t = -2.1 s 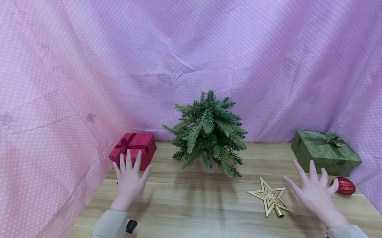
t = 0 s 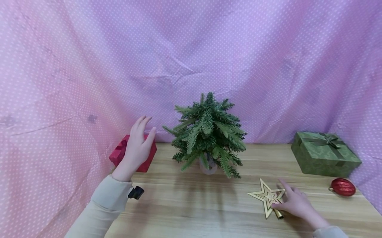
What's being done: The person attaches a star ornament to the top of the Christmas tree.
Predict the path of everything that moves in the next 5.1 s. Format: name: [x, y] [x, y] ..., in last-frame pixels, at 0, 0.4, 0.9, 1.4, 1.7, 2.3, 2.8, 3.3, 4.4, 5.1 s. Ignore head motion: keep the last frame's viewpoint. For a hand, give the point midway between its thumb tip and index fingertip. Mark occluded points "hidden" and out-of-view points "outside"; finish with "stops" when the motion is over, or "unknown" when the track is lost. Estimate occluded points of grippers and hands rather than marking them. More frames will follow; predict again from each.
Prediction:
gold star tree topper: [270, 198] [270, 198] [270, 197] [270, 197] [271, 196] [270, 196] [271, 197] [271, 196] [267, 194] [268, 182]
left hand: [150, 123] [155, 114] [168, 103] [185, 95] [195, 92] [205, 87] [209, 94] [210, 102] [210, 104] unknown
right hand: [276, 194] [276, 194] [275, 194] [274, 196] [273, 196] [272, 199] [272, 199] [273, 199] [271, 196] [273, 185]

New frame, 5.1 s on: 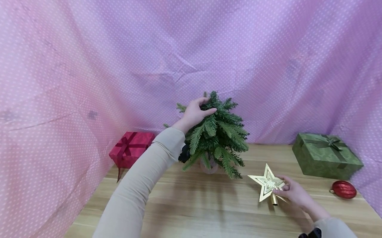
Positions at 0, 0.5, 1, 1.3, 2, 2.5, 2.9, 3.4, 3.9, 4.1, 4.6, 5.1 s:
gold star tree topper: [269, 183] [271, 177] [274, 164] [279, 157] [279, 144] [278, 135] [277, 128] [274, 122] [271, 115] [268, 111] [263, 101] [257, 90]
right hand: [275, 186] [277, 178] [280, 166] [284, 159] [286, 147] [285, 137] [285, 131] [280, 124] [277, 117] [273, 112] [268, 104] [261, 92]

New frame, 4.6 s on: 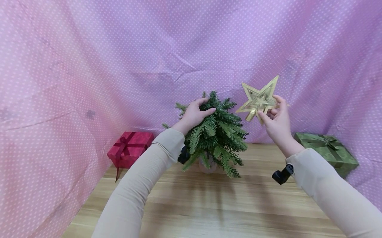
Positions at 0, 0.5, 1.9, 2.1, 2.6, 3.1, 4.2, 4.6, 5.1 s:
gold star tree topper: [260, 100] [254, 90] [234, 71] [235, 69] [227, 70] [224, 70] [218, 72] [218, 74] [217, 76]
right hand: [265, 103] [258, 91] [238, 72] [238, 70] [232, 71] [229, 71] [223, 72] [223, 73] [222, 75]

